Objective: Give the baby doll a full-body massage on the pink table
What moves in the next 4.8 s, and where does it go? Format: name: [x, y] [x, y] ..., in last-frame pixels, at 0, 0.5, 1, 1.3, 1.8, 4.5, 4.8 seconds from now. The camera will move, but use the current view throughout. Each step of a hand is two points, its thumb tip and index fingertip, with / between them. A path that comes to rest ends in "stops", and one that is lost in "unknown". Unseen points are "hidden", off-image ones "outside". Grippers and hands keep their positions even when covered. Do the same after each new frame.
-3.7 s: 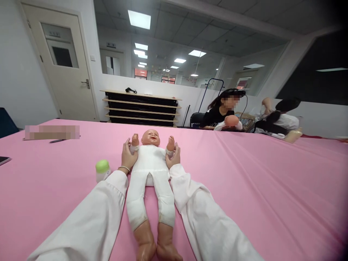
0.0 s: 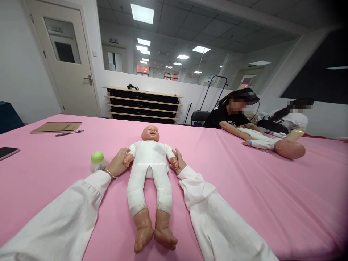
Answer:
left hand: [126, 161]/[130, 151] [126, 161]/[130, 152] [126, 161]/[130, 152] [126, 161]/[130, 152] [130, 157]/[130, 149] [130, 150]/[124, 141] [134, 140]/[123, 133]
right hand: [171, 151]/[168, 152] [174, 150]/[169, 153] [173, 150]/[169, 152] [172, 150]/[167, 153] [173, 152]/[176, 148] [171, 151]/[179, 143] [172, 140]/[179, 137]

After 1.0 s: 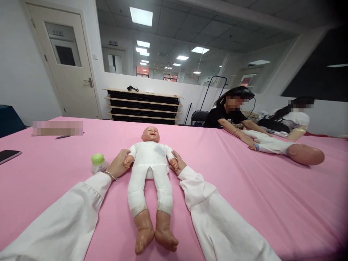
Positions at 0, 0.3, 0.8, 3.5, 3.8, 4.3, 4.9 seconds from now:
left hand: [126, 163]/[130, 153] [127, 163]/[130, 153] [130, 158]/[130, 150] [131, 151]/[124, 142] [135, 141]/[123, 134] [137, 141]/[137, 131] [137, 140]/[136, 135]
right hand: [173, 150]/[169, 153] [172, 150]/[167, 153] [173, 152]/[176, 149] [171, 151]/[179, 143] [172, 141]/[179, 137] [168, 140]/[168, 135] [166, 142]/[165, 136]

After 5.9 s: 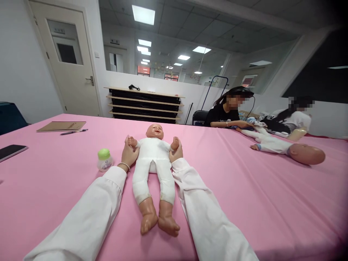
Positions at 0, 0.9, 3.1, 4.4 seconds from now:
left hand: [138, 149]/[131, 138] [143, 134]/[139, 130] [136, 156]/[139, 149] [141, 137]/[139, 134]
right hand: [170, 152]/[177, 141] [172, 137]/[174, 131] unknown

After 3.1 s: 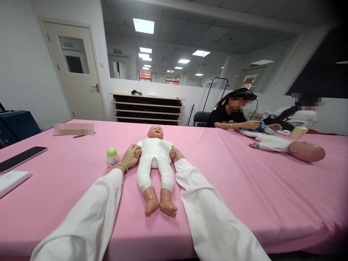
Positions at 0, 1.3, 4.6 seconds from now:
left hand: [139, 153]/[141, 147] [143, 137]/[141, 134] unknown

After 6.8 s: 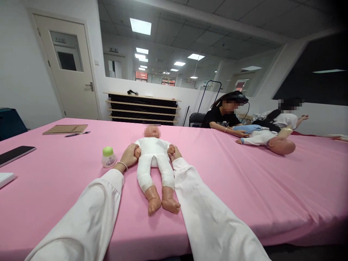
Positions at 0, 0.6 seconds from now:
left hand: [138, 153]/[139, 147] [139, 136]/[131, 130]
right hand: [168, 147]/[170, 143] [170, 136]/[174, 133]

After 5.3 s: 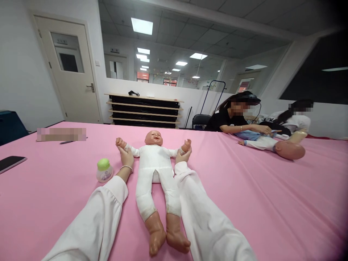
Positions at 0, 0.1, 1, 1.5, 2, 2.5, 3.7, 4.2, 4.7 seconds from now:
left hand: [128, 148]/[115, 142] [131, 146]/[120, 140] [141, 151]/[148, 143] [143, 150]/[148, 143] [137, 148]/[133, 137] [130, 146]/[118, 141] [131, 149]/[118, 143] [133, 148]/[123, 138] [140, 152]/[146, 142]

